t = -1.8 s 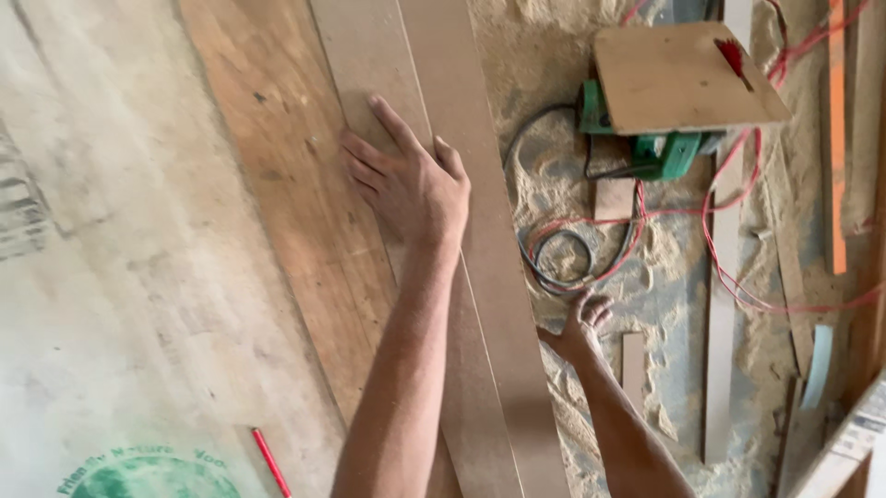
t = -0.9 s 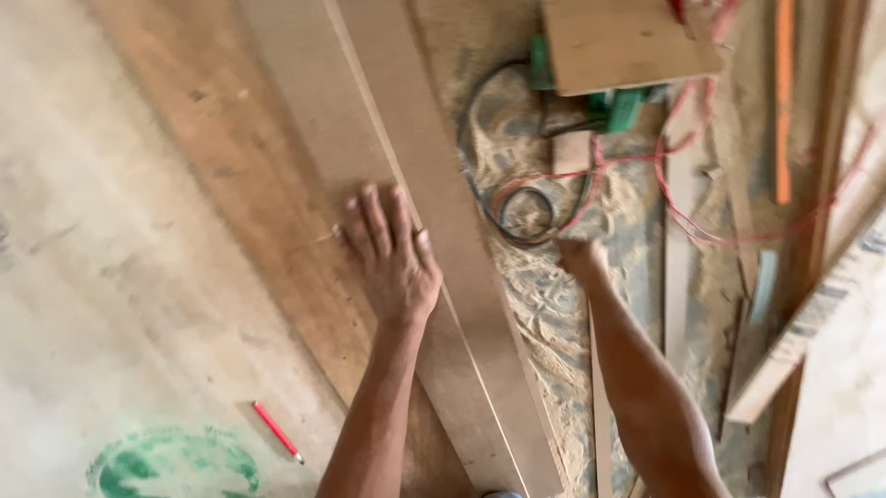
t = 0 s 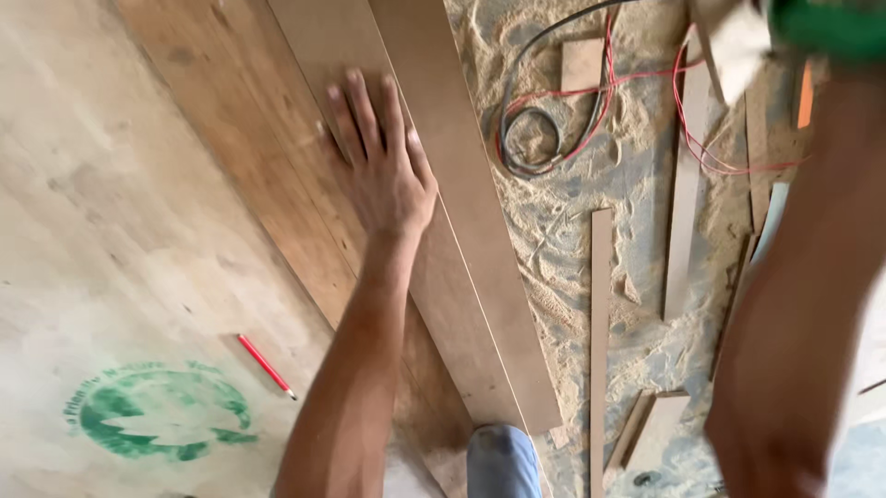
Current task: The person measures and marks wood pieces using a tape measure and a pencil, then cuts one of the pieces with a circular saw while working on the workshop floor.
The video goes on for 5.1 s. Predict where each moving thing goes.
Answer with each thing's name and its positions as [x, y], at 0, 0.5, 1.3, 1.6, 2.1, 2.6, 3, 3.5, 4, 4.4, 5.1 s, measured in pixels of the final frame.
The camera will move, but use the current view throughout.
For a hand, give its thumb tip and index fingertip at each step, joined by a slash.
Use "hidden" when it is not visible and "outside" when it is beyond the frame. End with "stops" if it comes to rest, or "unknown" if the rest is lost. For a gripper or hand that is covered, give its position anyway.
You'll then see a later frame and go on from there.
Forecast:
green circular saw with wooden base plate: [789, 30] outside outside outside outside outside outside outside outside outside [606, 458]
left hand: [409, 127]/[388, 78] [489, 342]/[473, 310] [504, 403]/[482, 353] [501, 402]/[482, 348] [504, 408]/[481, 348] [504, 410]/[481, 350] [508, 414]/[482, 355] [507, 418]/[483, 358] [505, 423]/[482, 354] [504, 370]/[483, 334] [434, 208]/[415, 165]
right hand: [855, 6]/outside outside outside outside outside [598, 497]/[606, 491] [594, 481]/[603, 473] [586, 440]/[594, 431] [578, 414]/[582, 403] [576, 407]/[586, 397] [562, 348]/[576, 344]

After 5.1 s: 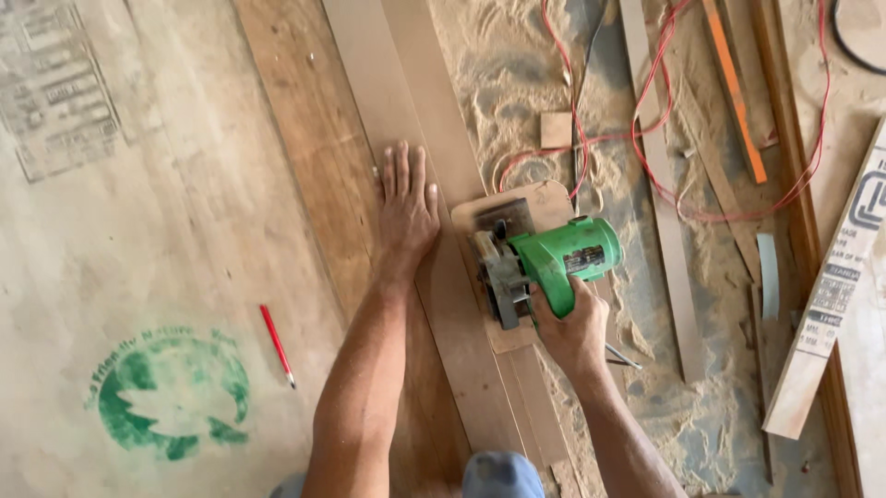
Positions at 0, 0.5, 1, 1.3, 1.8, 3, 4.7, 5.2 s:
green circular saw with wooden base plate: [540, 260] [507, 153] [477, 49] outside outside outside [604, 92] [604, 92]
long narrow brown board: [422, 235] [422, 235] [422, 235] [422, 235] [422, 235] [422, 235] [404, 151] [420, 234]
left hand: [431, 182]/[418, 145] [399, 85]/[386, 47] outside outside outside outside unknown
right hand: [535, 284]/[551, 288] [494, 145]/[511, 151] [450, 8]/[468, 21] outside outside outside [399, 248]/[421, 218] [402, 242]/[425, 206]

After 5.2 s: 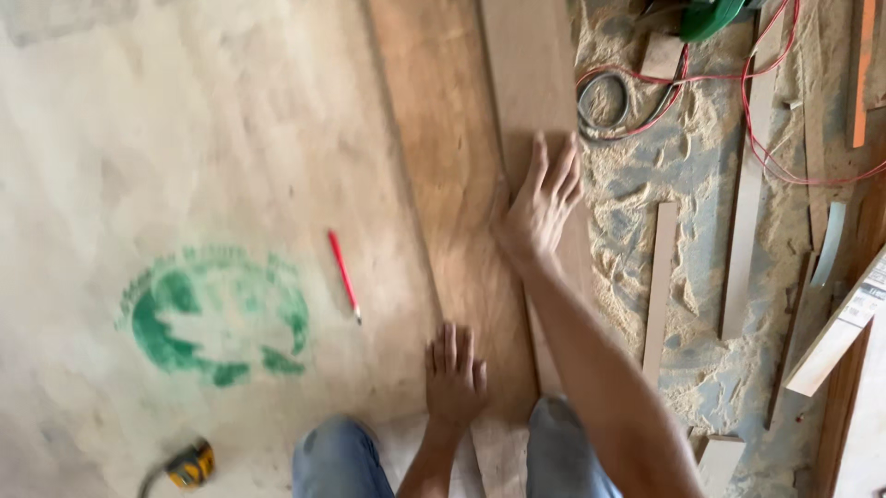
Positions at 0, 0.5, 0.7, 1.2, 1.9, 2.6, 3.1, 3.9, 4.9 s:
red pencil: [345, 277] [345, 277] [345, 277] [350, 278] [616, 387] [591, 416] [628, 423] [589, 488] [630, 476]
yellow and black tape measure: [191, 465] [191, 465] [191, 465] [191, 465] [191, 465] [191, 465] [198, 433] outside [544, 483]
long narrow brown board: [537, 166] [504, 333] [475, 363] [450, 323] [473, 364] [347, 408] [351, 415] stops
long wide brown board: [579, 263] [579, 263] [579, 263] [579, 263] [561, 283] [565, 335] [564, 377] stops
left hand: [479, 344]/[463, 312] [471, 371]/[440, 341] [467, 369]/[439, 339] [479, 372]/[455, 342] [522, 383]/[461, 366] [366, 387]/[318, 390] [210, 428]/[175, 429] [557, 476]/[539, 452] [531, 434]/[532, 414]
right hand: [504, 173]/[545, 131] [456, 231]/[492, 197] [400, 275]/[412, 246] [369, 293]/[369, 266] [606, 365]/[611, 350] [580, 396]/[596, 376] [614, 399]/[627, 385] [562, 476]/[558, 464] [619, 452]/[607, 432]

